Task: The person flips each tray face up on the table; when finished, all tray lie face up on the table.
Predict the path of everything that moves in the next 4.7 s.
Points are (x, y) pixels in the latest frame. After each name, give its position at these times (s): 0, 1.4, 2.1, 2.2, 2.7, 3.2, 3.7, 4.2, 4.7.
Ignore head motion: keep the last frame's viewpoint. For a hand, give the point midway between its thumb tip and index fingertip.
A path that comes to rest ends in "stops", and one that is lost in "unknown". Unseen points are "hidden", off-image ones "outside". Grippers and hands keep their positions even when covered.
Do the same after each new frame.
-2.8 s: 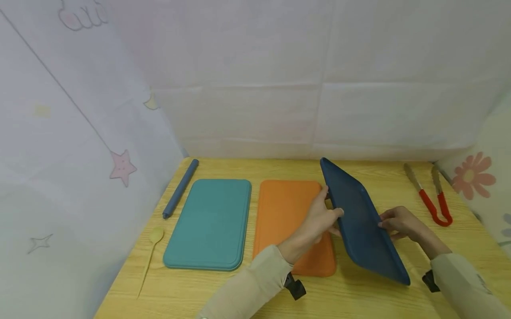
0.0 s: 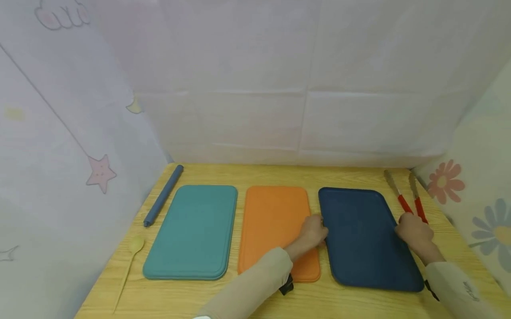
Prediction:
left hand: (316, 225) (246, 215) (246, 217) (246, 217) (246, 218) stops
right hand: (394, 230) (311, 211) (298, 220) (297, 218) (298, 217) (299, 215) (303, 215) stops

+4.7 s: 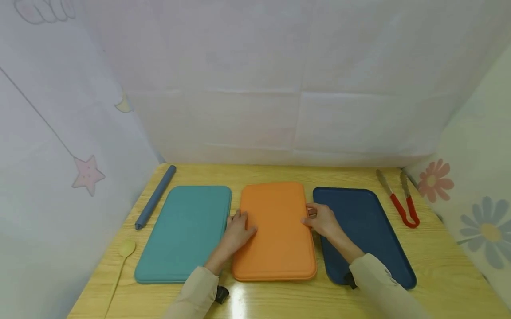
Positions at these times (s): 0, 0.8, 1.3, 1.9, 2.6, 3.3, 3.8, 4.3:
orange tray: (274, 229) (274, 229) (276, 228) (276, 225) (276, 223) (282, 217) (281, 215) (278, 213)
left hand: (245, 219) (250, 225) (258, 239) (262, 256) (268, 259) (277, 254) (279, 250) (281, 244)
right hand: (298, 212) (298, 208) (297, 205) (297, 203) (295, 194) (292, 183) (286, 178) (279, 175)

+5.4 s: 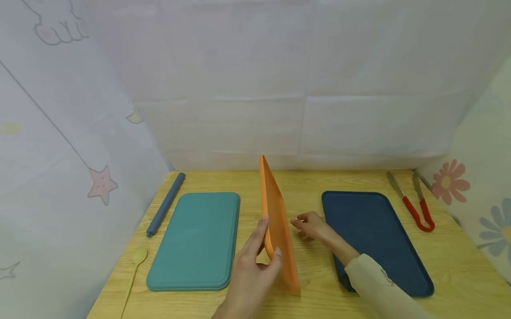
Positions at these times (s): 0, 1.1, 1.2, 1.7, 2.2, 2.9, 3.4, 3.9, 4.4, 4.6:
orange tray: (277, 225) (281, 231) (280, 232) (278, 234) (283, 237) stops
left hand: (268, 233) (245, 214) (242, 213) (238, 215) (240, 227) (241, 234) (236, 239) (239, 238) (214, 225) (195, 227)
right hand: (289, 219) (300, 229) (301, 228) (304, 227) (310, 224) (310, 222) (311, 221) (310, 219) (293, 214) (282, 214)

